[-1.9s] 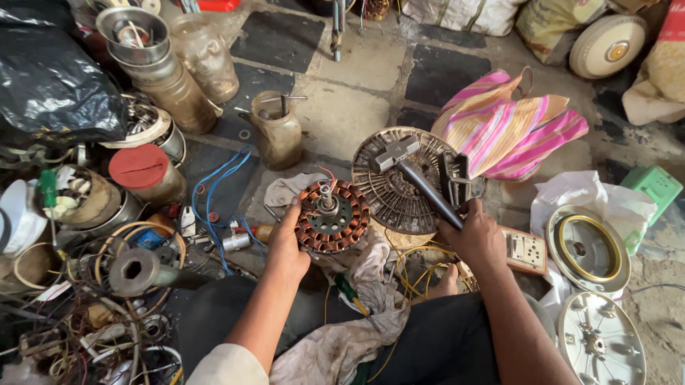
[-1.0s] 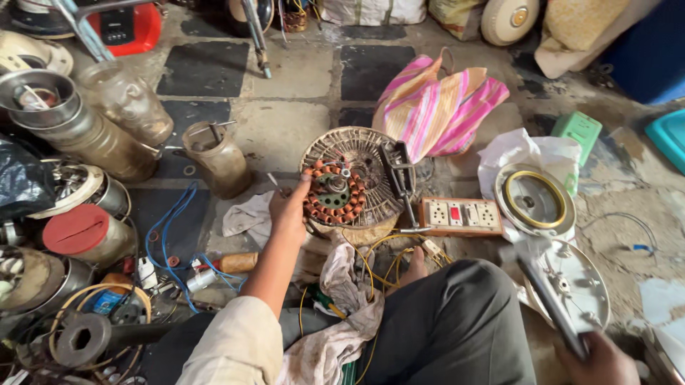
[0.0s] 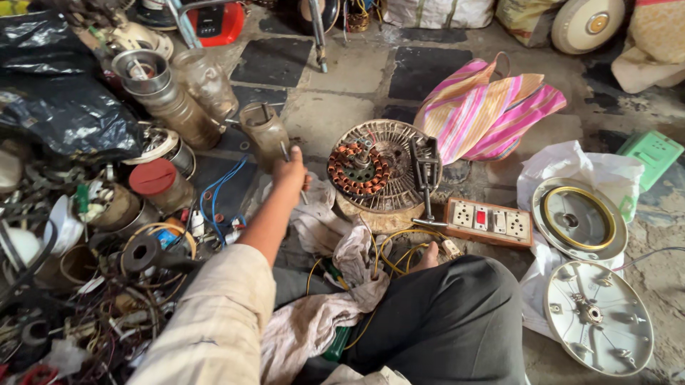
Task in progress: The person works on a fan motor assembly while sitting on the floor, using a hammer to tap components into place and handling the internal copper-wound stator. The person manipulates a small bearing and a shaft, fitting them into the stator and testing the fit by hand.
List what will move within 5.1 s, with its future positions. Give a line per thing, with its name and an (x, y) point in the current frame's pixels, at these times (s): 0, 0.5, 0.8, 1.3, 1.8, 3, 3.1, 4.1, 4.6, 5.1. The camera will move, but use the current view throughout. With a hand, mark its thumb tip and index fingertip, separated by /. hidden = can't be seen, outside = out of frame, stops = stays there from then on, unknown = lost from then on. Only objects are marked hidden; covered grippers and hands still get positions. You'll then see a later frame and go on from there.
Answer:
thin metal punch rod: (293, 172) (273, 204) (261, 200) (241, 192) (222, 186) hidden hidden hidden hidden hidden
black bearing puller: (426, 171) (426, 171) (426, 171) (426, 171) (426, 171) (446, 185) (441, 193) (311, 205) (159, 329) hidden
oil bottle with red nozzle: (260, 235) (260, 235) (260, 235) (260, 235) (258, 236) (260, 179) (245, 168) (223, 181) stops
left hand: (298, 149)/(300, 164) (281, 187)/(280, 191) (251, 195)/(250, 188) (236, 202)/(233, 196) (251, 247)/(260, 222) (264, 169)/(258, 180) (249, 159)/(256, 174) (312, 250)/(300, 195) (173, 346)/(164, 339) (148, 321)/(134, 319)
right hand: (558, 357)/(573, 357) (579, 364)/(594, 366) (581, 344)/(595, 346) (452, 229)/(459, 224) (445, 222)/(450, 220) (453, 178)/(437, 177) (442, 182)/(435, 186) (319, 203)/(300, 196) (321, 267)/(316, 248) (383, 166)/(377, 163)

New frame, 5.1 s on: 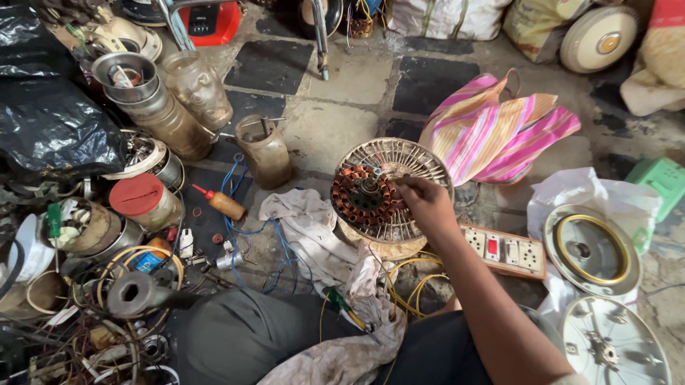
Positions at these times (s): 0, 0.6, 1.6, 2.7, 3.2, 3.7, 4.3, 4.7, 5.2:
left hand: (142, 367)/(125, 366) (361, 208)/(327, 171) (336, 167)/(338, 168) (347, 204)/(349, 186) (358, 192)/(358, 182) (358, 192)/(352, 188) (355, 208)/(349, 184) (356, 208)/(349, 185) (347, 208)/(349, 184)
right hand: (406, 187)/(398, 183) (395, 181)/(390, 177) (371, 196)/(372, 199) (362, 196)/(358, 191) (360, 199)/(359, 196) (360, 198)/(360, 196) (361, 204)/(357, 200) stops

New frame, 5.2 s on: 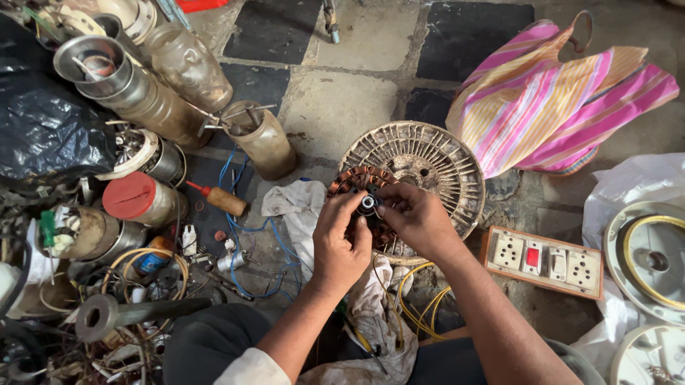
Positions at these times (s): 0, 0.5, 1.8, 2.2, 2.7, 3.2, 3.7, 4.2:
copper-wound fan stator: (365, 204) (365, 203) (363, 203) (362, 202) (364, 197) (381, 200) (372, 203) (370, 203)
left hand: (360, 220)/(362, 192) (361, 222)/(362, 191) (362, 224)/(361, 190) (374, 214)/(359, 189) (381, 203)/(368, 201) (374, 163)/(361, 166) (363, 165)/(358, 172) (353, 166)/(351, 173)
right hand: (380, 211)/(379, 195) (383, 211)/(379, 197) (383, 213)/(381, 202) (382, 211)/(378, 197) (376, 213)/(380, 196) (367, 198)/(385, 187) (389, 199)/(395, 190) (384, 196)/(386, 192)

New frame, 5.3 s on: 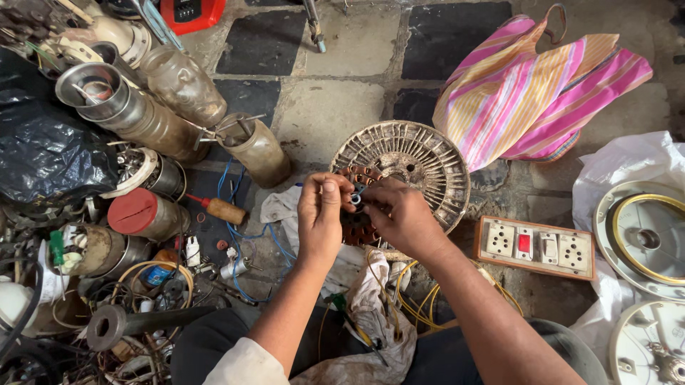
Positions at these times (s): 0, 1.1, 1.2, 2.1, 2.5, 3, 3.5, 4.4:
left hand: (332, 183)/(340, 185) (358, 213)/(348, 193) (357, 212)/(349, 195) (357, 192)/(356, 191) (349, 183)/(350, 182) (339, 188)/(346, 188) (365, 213)/(361, 203) (351, 209)/(344, 185)
right hand: (368, 211)/(363, 194) (368, 206)/(372, 196) (368, 207)/(368, 199) (360, 213)/(367, 192) (351, 209)/(364, 199) (380, 193)/(380, 187) (376, 199)/(370, 194) (368, 204)/(358, 182)

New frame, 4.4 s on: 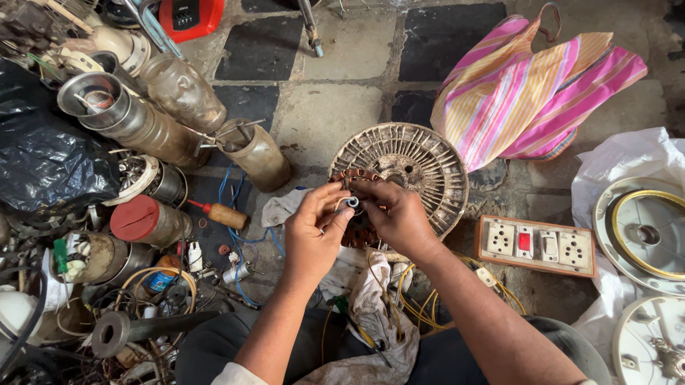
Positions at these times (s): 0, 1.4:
right hand: (364, 205)/(354, 183) (365, 208)/(363, 198)

